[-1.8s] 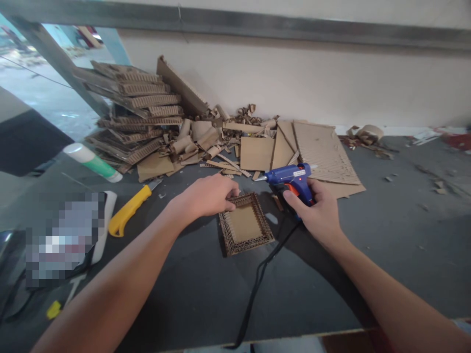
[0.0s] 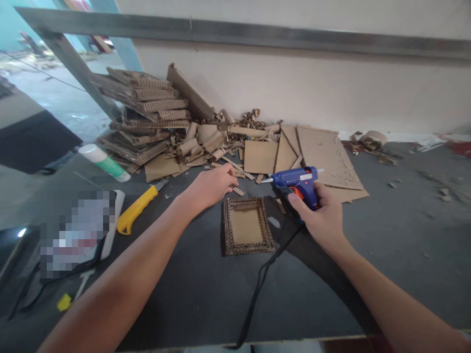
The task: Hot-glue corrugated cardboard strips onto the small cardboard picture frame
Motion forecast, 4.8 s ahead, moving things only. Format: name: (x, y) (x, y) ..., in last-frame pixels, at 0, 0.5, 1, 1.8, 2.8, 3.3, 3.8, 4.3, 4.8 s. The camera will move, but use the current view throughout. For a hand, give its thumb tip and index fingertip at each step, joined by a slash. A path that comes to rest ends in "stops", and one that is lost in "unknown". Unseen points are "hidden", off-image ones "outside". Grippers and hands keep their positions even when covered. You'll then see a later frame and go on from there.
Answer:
short cardboard strip: (238, 191) (253, 188) (257, 211) (260, 219) (260, 221) (261, 220) (261, 221) (260, 225) (228, 201)
left hand: (232, 188)/(235, 188) (255, 200)/(255, 188) (263, 220)/(249, 237) (264, 221)/(253, 229) (260, 211)/(257, 208) (260, 209)/(256, 208) (266, 221)/(257, 214) (264, 243)/(259, 216) (233, 198)/(230, 189)

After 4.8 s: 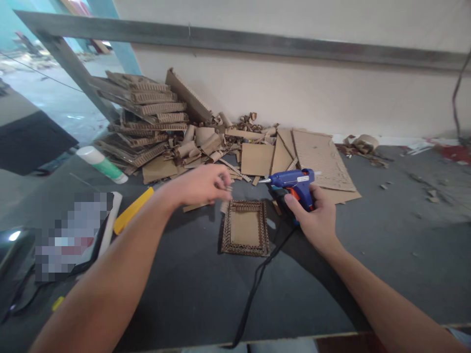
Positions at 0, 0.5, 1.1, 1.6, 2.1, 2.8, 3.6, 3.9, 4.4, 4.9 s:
blue hot glue gun: (295, 183) (295, 184) (296, 184) (296, 183) (295, 183) (296, 182) (295, 183) (295, 184) (285, 193) (263, 207)
small cardboard picture frame: (244, 228) (244, 228) (244, 228) (244, 228) (249, 228) (253, 212) (247, 214) stops
short cardboard strip: (225, 203) (212, 197) (198, 190) stops
long corrugated cardboard strip: (195, 207) (222, 215) (256, 225) (257, 226) (259, 234) (253, 228) (245, 222) (250, 224) (242, 195) (239, 194)
left hand: (230, 200)/(227, 191) (208, 207)/(204, 202) (260, 215)/(257, 211) (260, 218)/(252, 220) (262, 231)/(255, 225) (255, 242)/(250, 231) (237, 208)/(237, 217) (235, 226)/(237, 227) (234, 201)/(230, 204) (233, 200)/(227, 202)
right hand: (287, 195)/(293, 192) (287, 195)/(293, 193) (287, 194)/(294, 192) (287, 194)/(293, 192) (286, 194)/(292, 191) (288, 192)/(294, 192) (286, 195)/(292, 191) (286, 195)/(292, 191) (279, 204)/(290, 200) (272, 216)/(270, 205)

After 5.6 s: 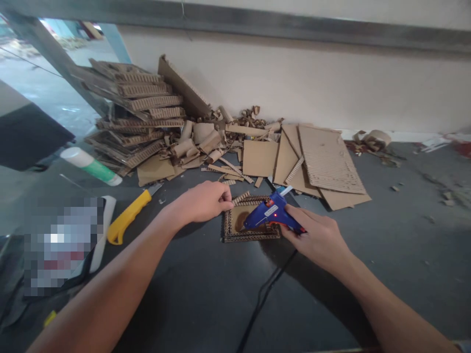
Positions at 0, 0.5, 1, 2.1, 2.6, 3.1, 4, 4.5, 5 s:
blue hot glue gun: (271, 213) (279, 211) (290, 211) (301, 188) (298, 190) (295, 190) (294, 192) stops
small cardboard picture frame: (249, 220) (249, 220) (249, 220) (249, 220) (249, 220) (249, 220) (249, 220) (251, 221) (253, 230)
long corrugated cardboard strip: (241, 198) (241, 198) (241, 197) (253, 223) (253, 227) (252, 225) (253, 230) stops
left hand: (232, 205)/(227, 207) (231, 204)/(226, 206) (232, 204)/(226, 206) (242, 219)/(239, 227) (242, 222)/(239, 228) (243, 220)/(241, 225) (246, 231)/(241, 234) (234, 217)/(219, 223) (235, 225)/(231, 214)
right hand: (287, 219)/(278, 210) (302, 218)/(293, 212) (313, 220)/(305, 208) (294, 202)/(308, 195) (292, 203)/(305, 195) (290, 202)/(302, 196) stops

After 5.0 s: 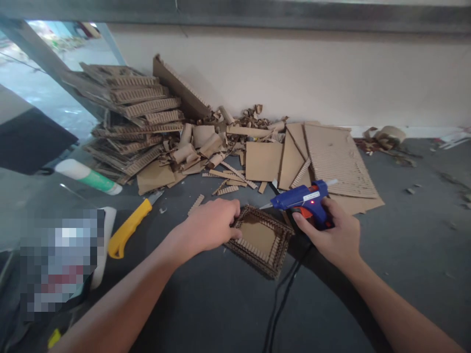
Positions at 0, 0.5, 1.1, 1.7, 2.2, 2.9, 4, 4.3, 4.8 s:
blue hot glue gun: (305, 201) (307, 202) (303, 202) (303, 199) (302, 199) (302, 199) (300, 198) (310, 213) (330, 238)
small cardboard picture frame: (258, 240) (238, 232) stops
short corrugated cardboard strip: (230, 189) (230, 189) (231, 188) (237, 207) (233, 207) (236, 208) (235, 213) (238, 215) (239, 216)
left hand: (239, 234)/(234, 222) (226, 196)/(224, 193) (222, 190)/(222, 191) (226, 211)/(228, 208) (229, 210)/(228, 201) (229, 211)/(233, 211) (234, 219)/(231, 213) (236, 221)/(236, 213) (237, 220)/(236, 218)
right hand: (296, 211)/(311, 206) (298, 211)/(314, 207) (294, 212)/(309, 207) (296, 210)/(309, 205) (295, 210)/(308, 206) (295, 210)/(307, 205) (290, 210)/(303, 205) (298, 226)/(310, 221) (316, 250)/(331, 248)

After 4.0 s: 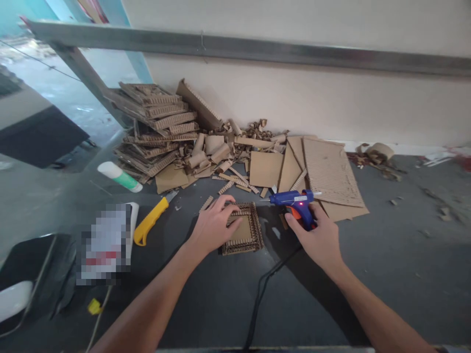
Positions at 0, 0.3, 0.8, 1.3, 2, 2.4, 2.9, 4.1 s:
blue hot glue gun: (296, 203) (304, 216) (319, 238) (319, 237) (311, 237) stops
short corrugated cardboard strip: (240, 213) (242, 214) (245, 215) (248, 218) (217, 191) (249, 198) (243, 200) (243, 200)
short corrugated cardboard strip: (226, 187) (226, 187) (226, 187) (226, 187) (226, 187) hidden hidden (240, 194)
left hand: (239, 218)/(236, 213) (241, 220)/(240, 213) (242, 219)/(241, 217) (239, 218)/(239, 219) (213, 197)/(211, 193) (241, 192)/(241, 195) (237, 187)/(237, 186) (235, 192)/(236, 197)
right hand: (287, 213)/(299, 209) (293, 226)/(304, 223) (307, 247)/(320, 247) (308, 245)/(319, 245) (301, 247)/(312, 244) (302, 247)/(311, 243) (299, 247)/(310, 245) (297, 249)/(309, 246)

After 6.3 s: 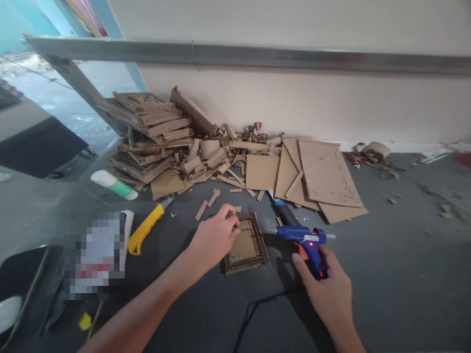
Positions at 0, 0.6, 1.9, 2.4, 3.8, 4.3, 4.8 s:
blue hot glue gun: (306, 241) (306, 241) (264, 226) (268, 227) (267, 225) (273, 224) (299, 208)
short corrugated cardboard strip: (235, 209) (235, 209) (230, 209) (231, 209) (231, 211) (233, 210) (240, 220)
left hand: (237, 231)/(235, 232) (236, 229)/(234, 232) (230, 215)/(228, 211) (230, 214)/(228, 211) (230, 214)/(229, 212) (230, 214)/(229, 211) (236, 222)/(236, 220)
right hand: (296, 253)/(309, 249) (297, 252)/(309, 248) (266, 238)/(272, 224) (271, 240)/(275, 226) (276, 241)/(276, 223) (284, 240)/(284, 225) (287, 224)/(299, 217)

